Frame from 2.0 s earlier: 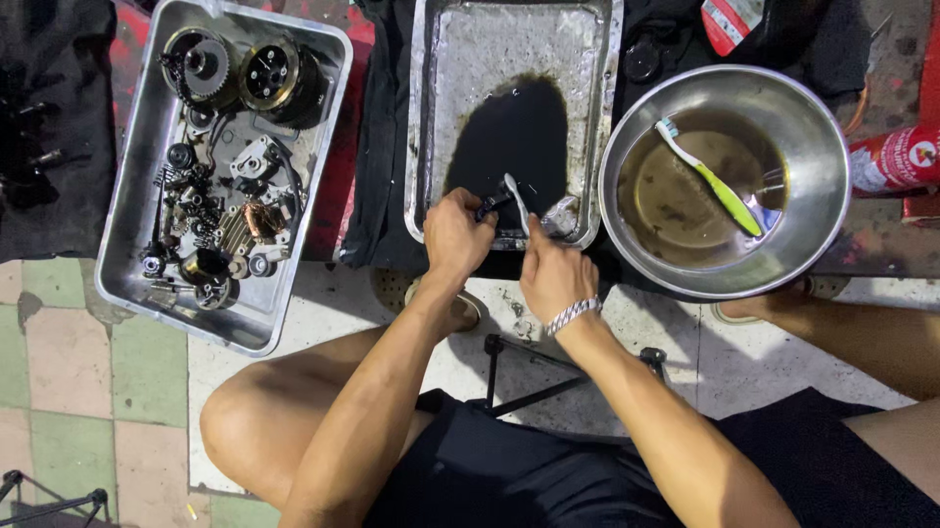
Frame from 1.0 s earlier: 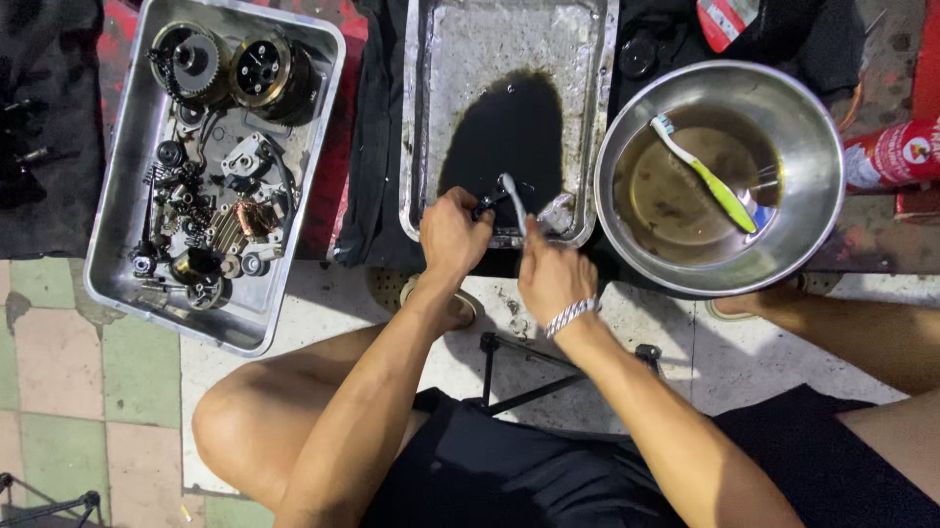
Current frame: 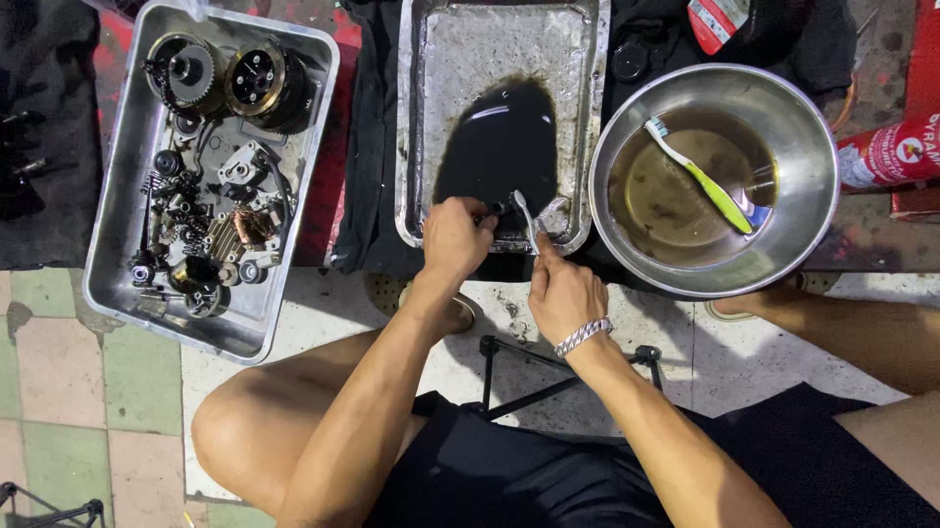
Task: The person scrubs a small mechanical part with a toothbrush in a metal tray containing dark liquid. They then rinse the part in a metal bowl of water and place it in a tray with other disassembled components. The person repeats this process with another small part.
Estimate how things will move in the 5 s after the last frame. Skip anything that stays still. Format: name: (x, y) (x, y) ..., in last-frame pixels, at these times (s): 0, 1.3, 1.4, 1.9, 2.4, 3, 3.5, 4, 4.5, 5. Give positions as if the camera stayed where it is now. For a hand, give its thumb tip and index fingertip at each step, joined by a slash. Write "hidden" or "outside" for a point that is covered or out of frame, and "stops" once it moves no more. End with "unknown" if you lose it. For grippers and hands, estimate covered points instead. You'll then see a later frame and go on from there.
white and grey toothbrush: (532, 235) (527, 206) (511, 214) (519, 203) (529, 202) (526, 200) (524, 210) (524, 214) (529, 209) (509, 213)
small dark metal part: (489, 211) (483, 191) (481, 190) (482, 191) (483, 189) (485, 187) (491, 187) (484, 187) (485, 186) (481, 180)
left hand: (491, 218)/(483, 211) (484, 198)/(486, 193) (485, 196)/(487, 194) (487, 196)/(486, 192) (487, 195)/(486, 194) (489, 195)/(486, 193) (490, 194)/(486, 192) (485, 191)/(484, 189) stops
right hand: (541, 267)/(541, 233) (529, 246)/(532, 205) (527, 250)/(529, 208) (522, 238)/(524, 204) (533, 237)/(534, 204) (531, 237)/(532, 204) (531, 246)/(526, 208) (530, 247)/(529, 213) (535, 236)/(534, 205) (520, 248)/(521, 210)

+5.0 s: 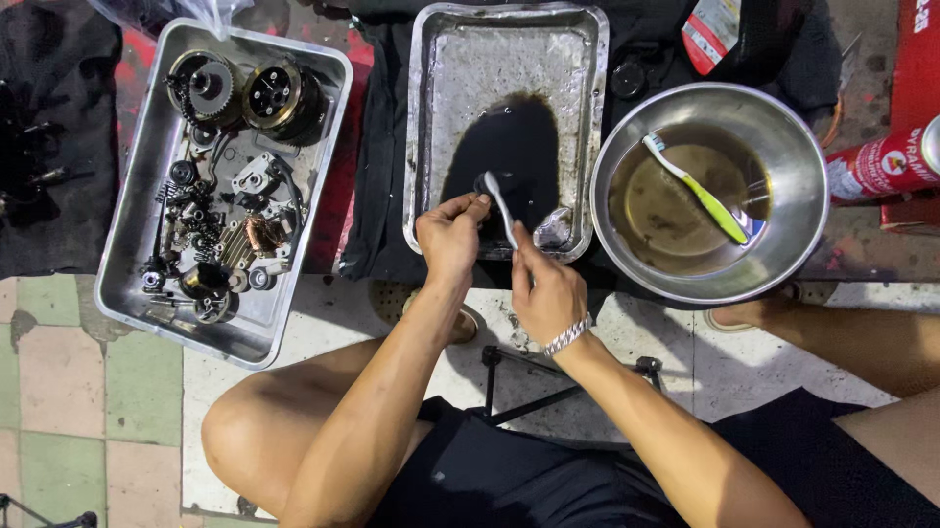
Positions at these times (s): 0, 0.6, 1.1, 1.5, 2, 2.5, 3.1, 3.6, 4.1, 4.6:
white and grey toothbrush: (508, 223) (542, 204) (545, 172) (513, 213) (526, 214) (558, 170) (558, 166) (530, 211) (531, 223) (532, 194)
small dark metal part: (482, 191) (481, 196) (488, 191) (477, 172) (478, 158) (492, 175) (492, 173) (483, 160) (478, 161) (481, 173)
left hand: (484, 198)/(485, 197) (478, 205)/(478, 195) (479, 201)/(483, 188) (477, 181)/(476, 170) (477, 175)/(475, 159) (489, 187)/(489, 175) (493, 187)/(492, 174) (479, 176)/(480, 161) (474, 171)/(468, 159) (477, 184)/(473, 174)
right hand: (519, 257)/(520, 220) (599, 218)/(556, 208) (586, 183)/(543, 163) (531, 246)/(517, 204) (543, 222)/(517, 209) (602, 191)/(571, 167) (596, 174)/(584, 165) (551, 229)/(533, 243) (541, 251)/(528, 258) (538, 226)/(534, 203)

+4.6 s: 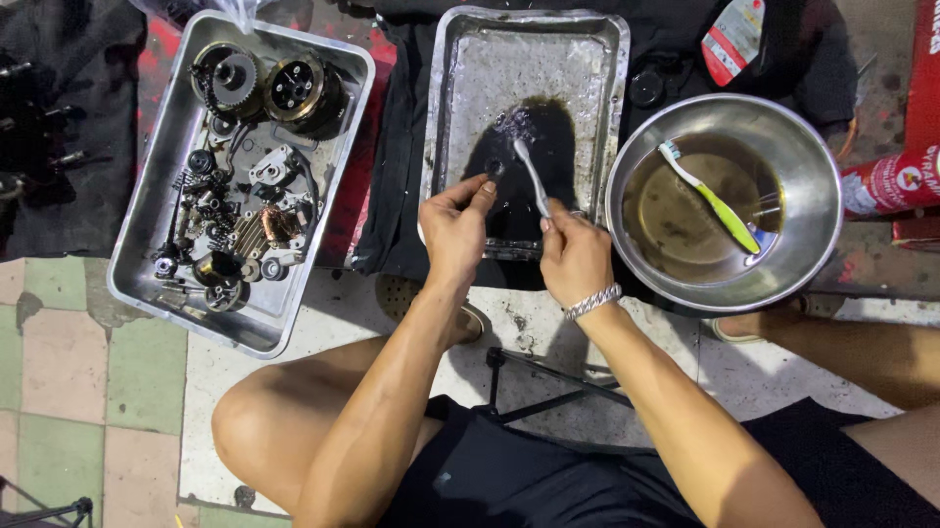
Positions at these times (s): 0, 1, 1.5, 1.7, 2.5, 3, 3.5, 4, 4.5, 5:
white and grey toothbrush: (540, 197) (527, 214) (552, 206) (557, 213) (528, 209) (531, 216) (533, 197) (529, 203) stops
small dark metal part: (492, 175) (496, 179) (497, 199) (493, 195) (490, 196) (494, 199) (489, 194) stops
left hand: (488, 185)/(484, 176) (495, 187)/(490, 182) (493, 203)/(486, 198) (493, 209)/(477, 198) (487, 206)/(482, 200) (491, 213)/(485, 204) (489, 207)/(482, 200) stops
right hand: (546, 229)/(543, 206) (532, 231)/(532, 221) (553, 222)/(556, 210) (559, 230)/(569, 207) (543, 227)/(541, 207) (542, 229)/(539, 211) (539, 220)/(536, 204) (538, 222)/(532, 208) (543, 223)/(538, 204) (546, 222)/(541, 206)

